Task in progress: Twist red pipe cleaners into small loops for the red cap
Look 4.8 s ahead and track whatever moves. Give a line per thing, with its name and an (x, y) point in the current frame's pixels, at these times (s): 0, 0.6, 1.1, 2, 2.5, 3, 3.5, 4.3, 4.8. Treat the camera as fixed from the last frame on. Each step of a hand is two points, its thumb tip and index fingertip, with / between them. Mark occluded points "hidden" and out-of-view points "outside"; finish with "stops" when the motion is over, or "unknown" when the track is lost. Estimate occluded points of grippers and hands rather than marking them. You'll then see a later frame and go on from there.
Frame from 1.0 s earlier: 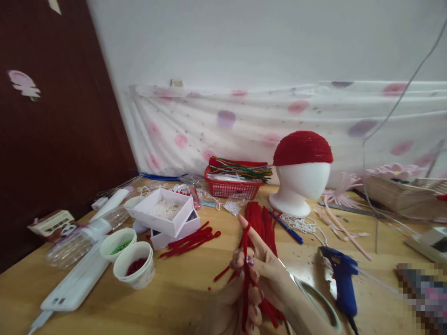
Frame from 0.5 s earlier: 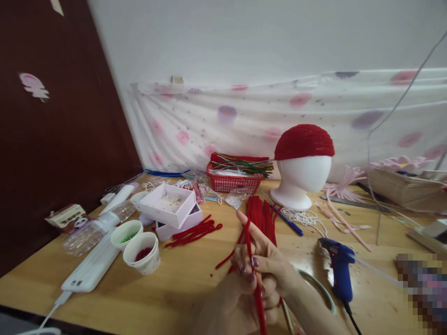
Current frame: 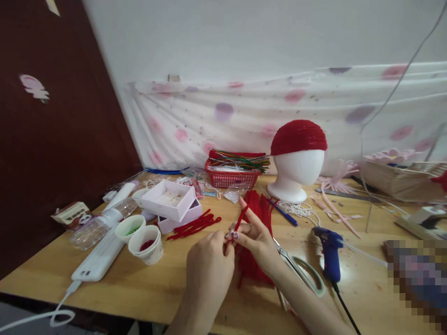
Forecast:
red pipe cleaner: (236, 228) (245, 240) (245, 233) (243, 235) (248, 238) (242, 234) (240, 232) (250, 234) (233, 221)
left hand: (222, 241)/(226, 249) (245, 254)/(252, 270) (247, 249)/(240, 258) (236, 256)/(231, 253) (251, 269)/(247, 252) (247, 250)/(250, 247) (242, 250)/(248, 243) (252, 253)/(245, 263) (224, 238)/(221, 248)
right hand: (232, 234)/(237, 199) (246, 235)/(237, 199) (244, 229)/(238, 197) (264, 209)/(245, 195) (263, 208)/(245, 192) (264, 210)/(244, 194) (263, 209)/(244, 196) (268, 210)/(248, 195) (268, 215)/(239, 199)

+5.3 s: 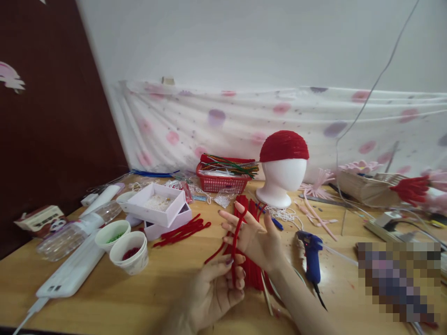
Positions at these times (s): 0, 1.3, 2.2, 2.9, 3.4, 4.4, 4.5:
red pipe cleaner: (235, 242) (229, 233) (232, 237) (244, 254) (230, 230) (215, 252) (217, 257)
left hand: (232, 263)/(241, 260) (230, 260)/(235, 272) (226, 266)/(221, 260) (244, 275)/(249, 294) (224, 252)/(217, 268) (196, 261)/(185, 269) (199, 261)/(188, 270)
right hand: (264, 209)/(236, 205) (257, 211)/(229, 202) (262, 205)/(233, 203) (264, 206)/(234, 211) (268, 210)/(233, 197) (247, 222)/(237, 254) (248, 216)/(244, 263)

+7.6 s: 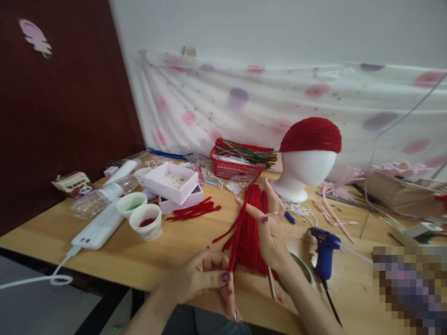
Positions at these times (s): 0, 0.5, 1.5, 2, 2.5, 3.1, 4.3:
red pipe cleaner: (237, 236) (232, 236) (252, 236) (251, 239) (238, 229) (228, 227) (242, 226)
left hand: (231, 276)/(228, 288) (208, 251)/(205, 264) (230, 272)/(224, 286) (241, 276)/(232, 300) (216, 239)/(209, 262) (211, 237)/(203, 255) (235, 229)/(238, 243)
right hand: (261, 215)/(236, 204) (255, 219)/(252, 229) (297, 196)/(273, 213) (285, 193)/(270, 211) (262, 206)/(266, 219) (263, 204)/(250, 207) (252, 207)/(245, 220)

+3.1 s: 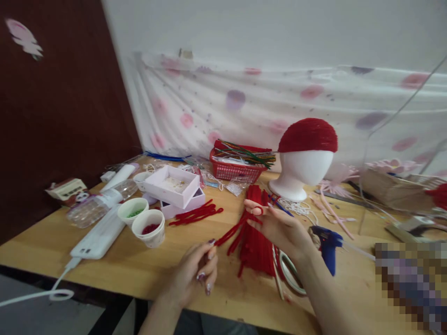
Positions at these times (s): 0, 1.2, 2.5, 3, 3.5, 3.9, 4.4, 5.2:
red pipe cleaner: (234, 230) (247, 228) (248, 236) (242, 269) (244, 270) (244, 262) (240, 224) (229, 215)
left hand: (217, 242)/(210, 260) (241, 231)/(244, 246) (252, 237)/(250, 238) (263, 234)/(251, 209) (264, 237)/(254, 208) (262, 236)/(259, 209) (244, 231)/(245, 221) (204, 254)/(188, 276)
right hand: (268, 206)/(255, 209) (257, 209)/(251, 223) (258, 212)/(253, 220) (259, 225)/(245, 227) (258, 229)/(251, 231) (268, 208)/(261, 214) (247, 213)/(248, 220) (247, 202)/(248, 198)

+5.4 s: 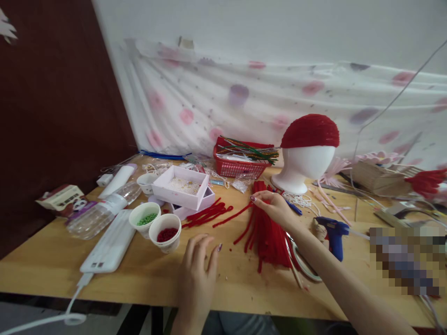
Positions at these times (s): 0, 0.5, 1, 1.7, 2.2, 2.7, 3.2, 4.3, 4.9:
red pipe cleaner: (233, 216) (241, 223) (222, 219) (215, 219) stops
red pipe cleaner: hidden hidden hidden hidden hidden (286, 177) (280, 266) (341, 290) (355, 286)
left hand: (215, 244)/(214, 241) (222, 238)/(225, 240) (207, 244)/(195, 232) (215, 260)/(221, 254) (212, 257)/(215, 242) (212, 256)/(216, 245) (242, 263)/(252, 261) (287, 296)/(296, 287) (304, 314)/(287, 308)
right hand: (250, 197)/(249, 199) (258, 202)/(258, 213) (237, 198)/(237, 200) (260, 203)/(260, 199) (264, 205)/(265, 200) (291, 192)/(285, 190) (326, 279)/(316, 271) (286, 277)/(280, 280) (284, 278)/(296, 317)

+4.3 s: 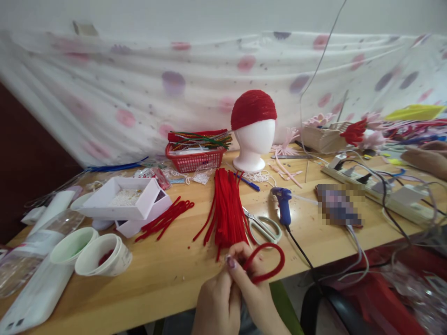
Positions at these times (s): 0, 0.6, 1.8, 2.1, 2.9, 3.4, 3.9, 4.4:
red pipe cleaner: (277, 253) (281, 247) (264, 233) (263, 233) (265, 227) (269, 234) (262, 230) (257, 229)
left hand: (234, 275)/(245, 262) (231, 293)/(226, 289) (216, 282)/(215, 299) (219, 286)/(219, 294) (219, 277)/(218, 291) (218, 265)/(216, 277) (211, 275)/(210, 281) (207, 276)/(211, 302)
right hand: (228, 259)/(227, 263) (221, 262)/(237, 293) (215, 254)/(228, 285) (210, 258)/(230, 289) (214, 250)/(231, 279) (211, 244)/(231, 269) (207, 246)/(222, 275) (203, 251)/(219, 279)

